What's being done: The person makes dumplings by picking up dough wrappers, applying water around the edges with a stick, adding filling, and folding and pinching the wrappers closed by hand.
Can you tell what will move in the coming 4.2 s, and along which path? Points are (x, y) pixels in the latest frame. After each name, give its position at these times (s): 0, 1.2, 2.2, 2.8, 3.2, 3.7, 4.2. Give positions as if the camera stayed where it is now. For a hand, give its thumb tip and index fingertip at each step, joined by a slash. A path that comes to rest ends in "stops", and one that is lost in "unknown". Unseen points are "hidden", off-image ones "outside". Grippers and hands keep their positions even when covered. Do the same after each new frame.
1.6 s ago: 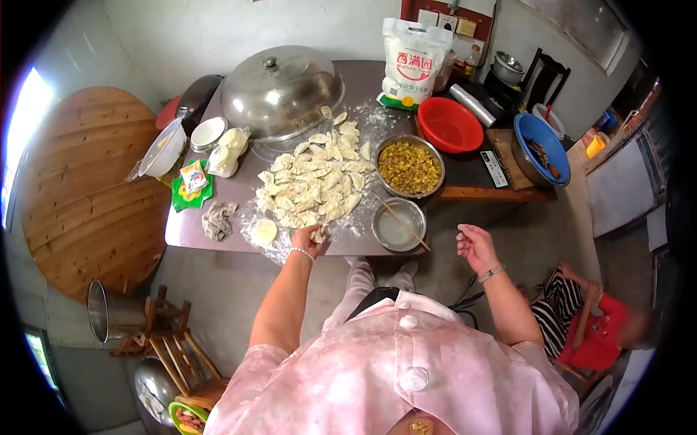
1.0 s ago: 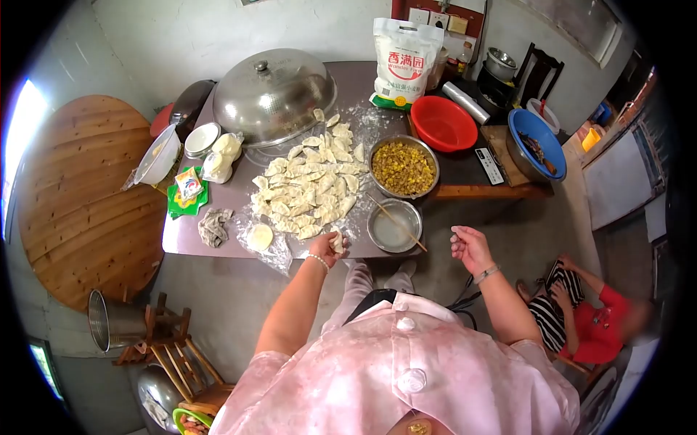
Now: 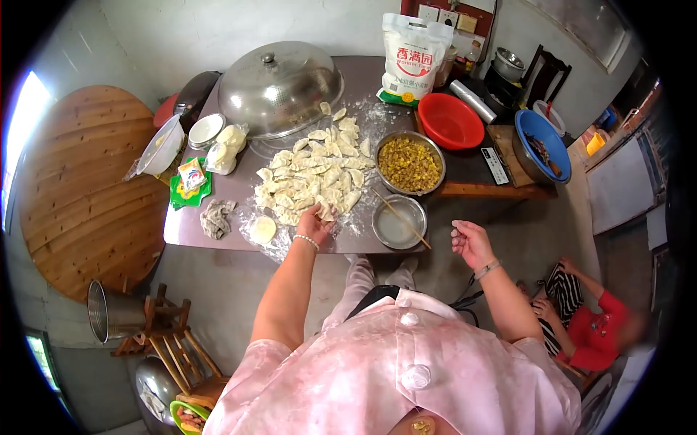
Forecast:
folded dumpling: (325, 212) (313, 225) stops
round dough wrapper: (262, 228) (262, 228) (266, 227) (266, 229) (264, 230) (344, 213) (407, 224)
left hand: (317, 205)/(327, 204) (301, 241)/(304, 240) (265, 231)/(254, 231) (253, 234)/(253, 234) (251, 232)/(249, 230) (327, 203)/(330, 201) (392, 214)/(394, 211)
right hand: (459, 223)/(456, 224) (459, 222)/(457, 224) (462, 226)/(459, 228) (459, 223)/(457, 224) (460, 222)/(456, 222) (434, 217)/(429, 213) (419, 214)/(417, 215)

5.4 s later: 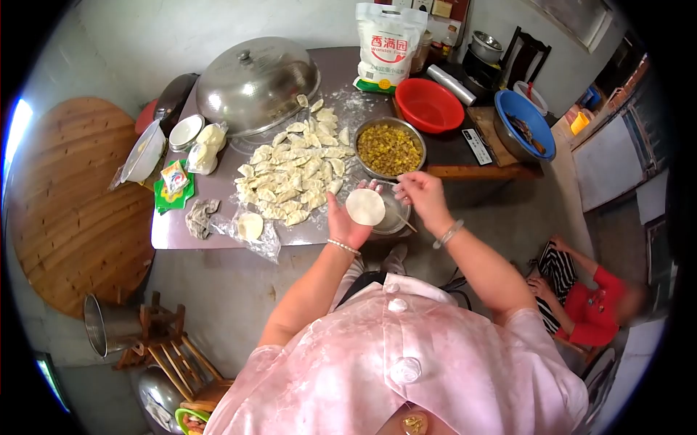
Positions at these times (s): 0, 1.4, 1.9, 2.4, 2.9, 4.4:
round dough wrapper: (365, 207) (373, 213) (350, 228) (346, 233) (352, 220) (368, 211)
thin wooden stick: (399, 215) (399, 215) (382, 200) (386, 197) (400, 210) (404, 202)
left hand: (327, 192)/(366, 182) (341, 195)/(382, 188) (324, 210)/(355, 208) (322, 215)/(350, 216) (324, 207)/(357, 204) (340, 193)/(376, 191)
right hand: (402, 181)/(398, 181) (392, 208)/(386, 208) (401, 206)/(398, 202) (398, 205)/(390, 197) (420, 216)/(409, 212) (424, 217)/(415, 206)

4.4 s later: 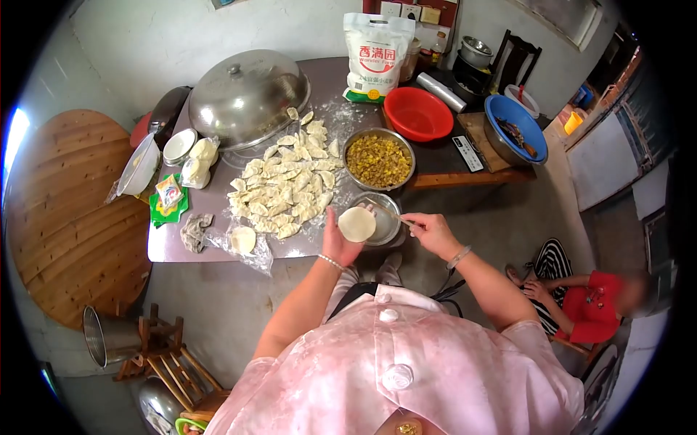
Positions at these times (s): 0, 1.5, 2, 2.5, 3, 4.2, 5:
round dough wrapper: (356, 224) (350, 215) (343, 223) (358, 221) (356, 218) (335, 233) (341, 228)
thin wooden stick: (391, 214) (375, 234) (387, 226) (377, 218) (363, 234) (361, 212) (365, 213)
left hand: (328, 207)/(364, 204) (317, 200)/(353, 193) (311, 209)/(345, 202) (327, 206)/(360, 198) (321, 204)/(356, 196) (297, 223)/(336, 212) (306, 216)/(342, 208)
right hand: (412, 229)/(403, 218) (408, 242)/(396, 233) (405, 232)/(400, 230) (401, 233)/(394, 225) (395, 247)/(386, 236) (376, 219)/(367, 211) (393, 179)/(392, 180)

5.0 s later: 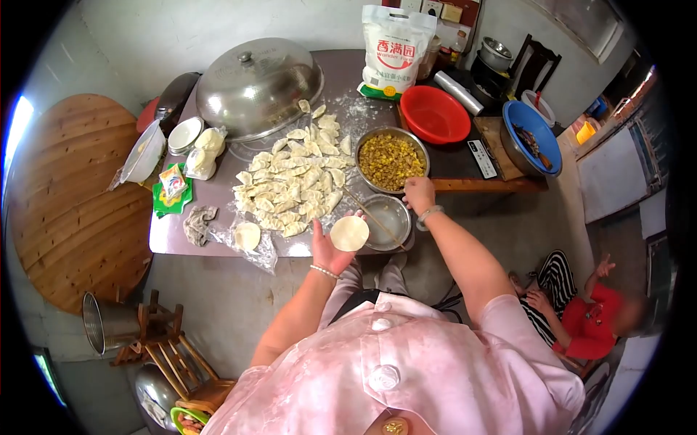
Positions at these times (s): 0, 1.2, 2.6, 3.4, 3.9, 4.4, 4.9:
round dough wrapper: (350, 233) (351, 235) (355, 233) (355, 235) (356, 221) (359, 199) (359, 205)
metal spoon: hidden (399, 162) (393, 172) (387, 180) (408, 179) (385, 194) (377, 211)
left hand: (314, 218)/(353, 212) (317, 218)/(353, 212) (320, 218)/(357, 212) (322, 218)/(358, 213) (322, 206)/(359, 200) (325, 184)/(361, 175) (326, 191)/(359, 182)
right hand: (406, 183)/(405, 184) (407, 159)/(406, 161) (410, 174)/(405, 171) (402, 180)/(396, 176) (420, 177)/(414, 172) (410, 204)/(402, 200) (401, 232)/(391, 222)

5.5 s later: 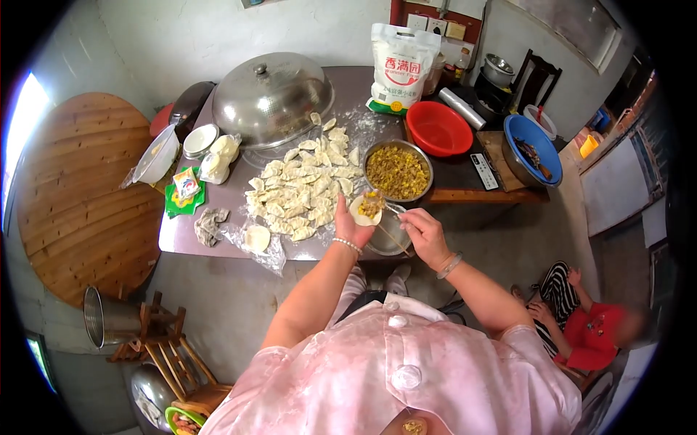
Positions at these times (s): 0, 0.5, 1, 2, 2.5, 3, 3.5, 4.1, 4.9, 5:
round dough wrapper: (366, 210) (361, 212) (366, 214) (381, 224) (381, 225) (385, 225) stops
metal spoon: (388, 206) (410, 196) (405, 194) hidden hidden hidden hidden hidden hidden hidden
left hand: (339, 195)/(368, 189) (335, 196)/(364, 191) (338, 197)/(368, 192) (360, 207)/(387, 203) (363, 208)/(392, 209) (373, 210)/(394, 208) (397, 225)/(393, 214) (395, 221)/(391, 211) (397, 225)/(393, 214) (396, 226)/(394, 218)
right hand: (410, 224)/(403, 217) (419, 193)/(417, 194) (407, 192)/(409, 197) (395, 233)/(397, 228) (396, 226)/(399, 223) (399, 220)/(402, 215) (403, 217)/(404, 200) (446, 100)/(449, 76) (407, 225)/(409, 221) (406, 227)/(408, 222)

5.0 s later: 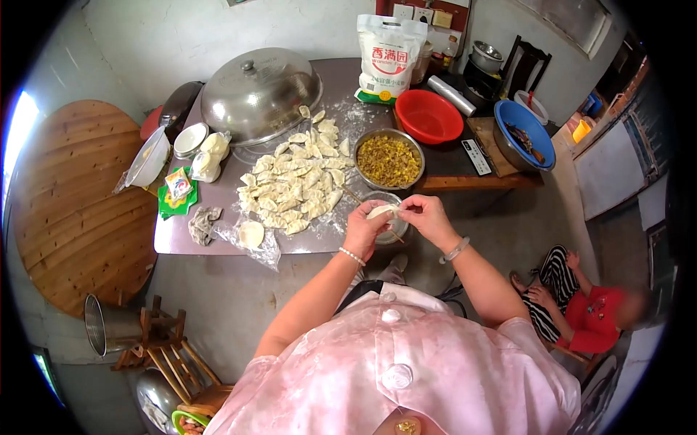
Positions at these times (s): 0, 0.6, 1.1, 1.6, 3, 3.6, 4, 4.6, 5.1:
round dough wrapper: (382, 211) (385, 211) (387, 213) (391, 213) (398, 214) (399, 214) (400, 213) (395, 218) (396, 220)
left hand: (389, 213)/(387, 205) (393, 210)/(392, 207) (395, 216)/(392, 206) (394, 210)/(394, 209) (398, 213)/(398, 210) (402, 220)/(395, 204) (393, 214)/(391, 205) stops

